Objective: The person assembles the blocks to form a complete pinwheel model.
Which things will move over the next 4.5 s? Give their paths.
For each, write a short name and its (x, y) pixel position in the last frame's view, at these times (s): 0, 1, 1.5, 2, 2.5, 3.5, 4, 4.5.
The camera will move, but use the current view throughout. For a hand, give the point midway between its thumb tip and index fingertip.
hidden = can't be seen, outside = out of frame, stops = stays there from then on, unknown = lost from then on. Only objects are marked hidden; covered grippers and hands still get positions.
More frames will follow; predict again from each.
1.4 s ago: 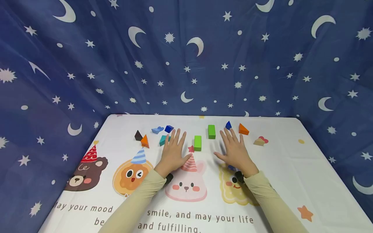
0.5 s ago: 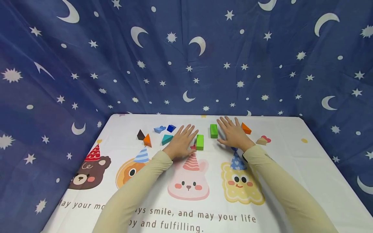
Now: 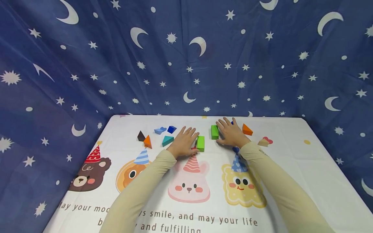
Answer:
green rectangular block: (201, 144) (201, 144) (203, 152) (207, 161) stops
green rectangular block: (214, 132) (214, 133) (214, 136) (213, 143) (212, 148) stops
left hand: (199, 141) (200, 143) (202, 150) (206, 160) stops
right hand: (215, 131) (213, 133) (213, 136) (212, 143) (213, 148) stops

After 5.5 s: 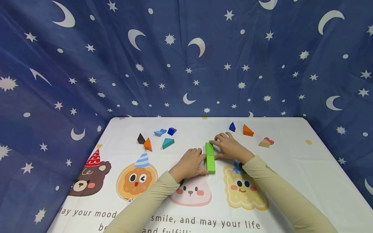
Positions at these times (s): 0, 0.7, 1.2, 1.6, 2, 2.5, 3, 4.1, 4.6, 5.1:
blue triangular block: (232, 127) (232, 127) (232, 127) (232, 127) (232, 127) (231, 127) (230, 130) (216, 142) (215, 142) (210, 145)
right hand: (211, 151) (210, 154) (210, 156) (210, 156) (221, 141) (230, 127) (229, 129) (214, 143) (218, 143) (213, 145)

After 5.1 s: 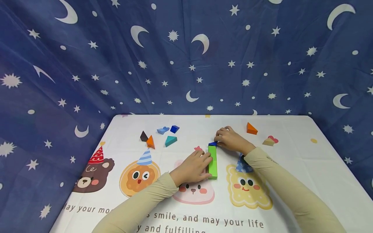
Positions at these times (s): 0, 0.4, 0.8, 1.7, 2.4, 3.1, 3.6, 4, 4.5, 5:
right hand: (216, 143) (216, 142) (216, 146) (214, 147) (211, 143) (227, 140) (250, 137) (254, 133) (249, 130) (246, 132)

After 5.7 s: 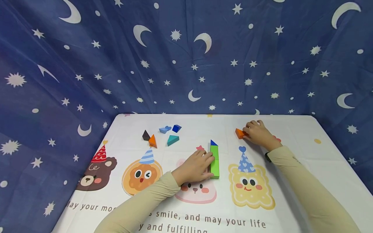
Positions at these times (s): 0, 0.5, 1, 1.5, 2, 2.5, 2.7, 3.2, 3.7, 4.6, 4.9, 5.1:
orange triangular block: (240, 133) (227, 138) (218, 140) (218, 142) (217, 142) (217, 142) (217, 142) (218, 142) (218, 142) (218, 141) (217, 138) (217, 138)
right hand: (243, 135) (230, 139) (221, 141) (219, 142) (219, 143) (219, 144) (219, 144) (220, 144) (219, 143) (220, 142) (219, 139) (219, 138)

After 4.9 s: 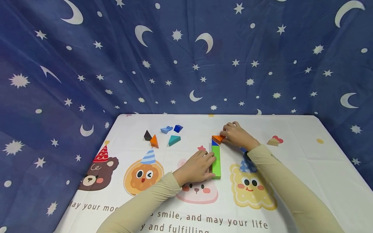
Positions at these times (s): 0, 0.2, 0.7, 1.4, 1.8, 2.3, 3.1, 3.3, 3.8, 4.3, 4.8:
tan wooden triangular block: (273, 142) (273, 142) (273, 142) (273, 142) (273, 142) (272, 141) (260, 139) (250, 136) (230, 132) (231, 131) (225, 131)
right hand: (221, 139) (221, 138) (221, 143) (220, 143) (230, 139) (268, 139) (260, 139) (250, 136) (229, 132) (235, 130) (225, 130)

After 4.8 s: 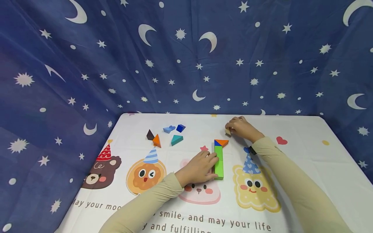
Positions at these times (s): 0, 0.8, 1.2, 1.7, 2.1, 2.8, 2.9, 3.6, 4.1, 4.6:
tan wooden triangular block: (228, 131) (227, 131) (221, 136) stops
right hand: (228, 130) (229, 131) (224, 134) (221, 137) stops

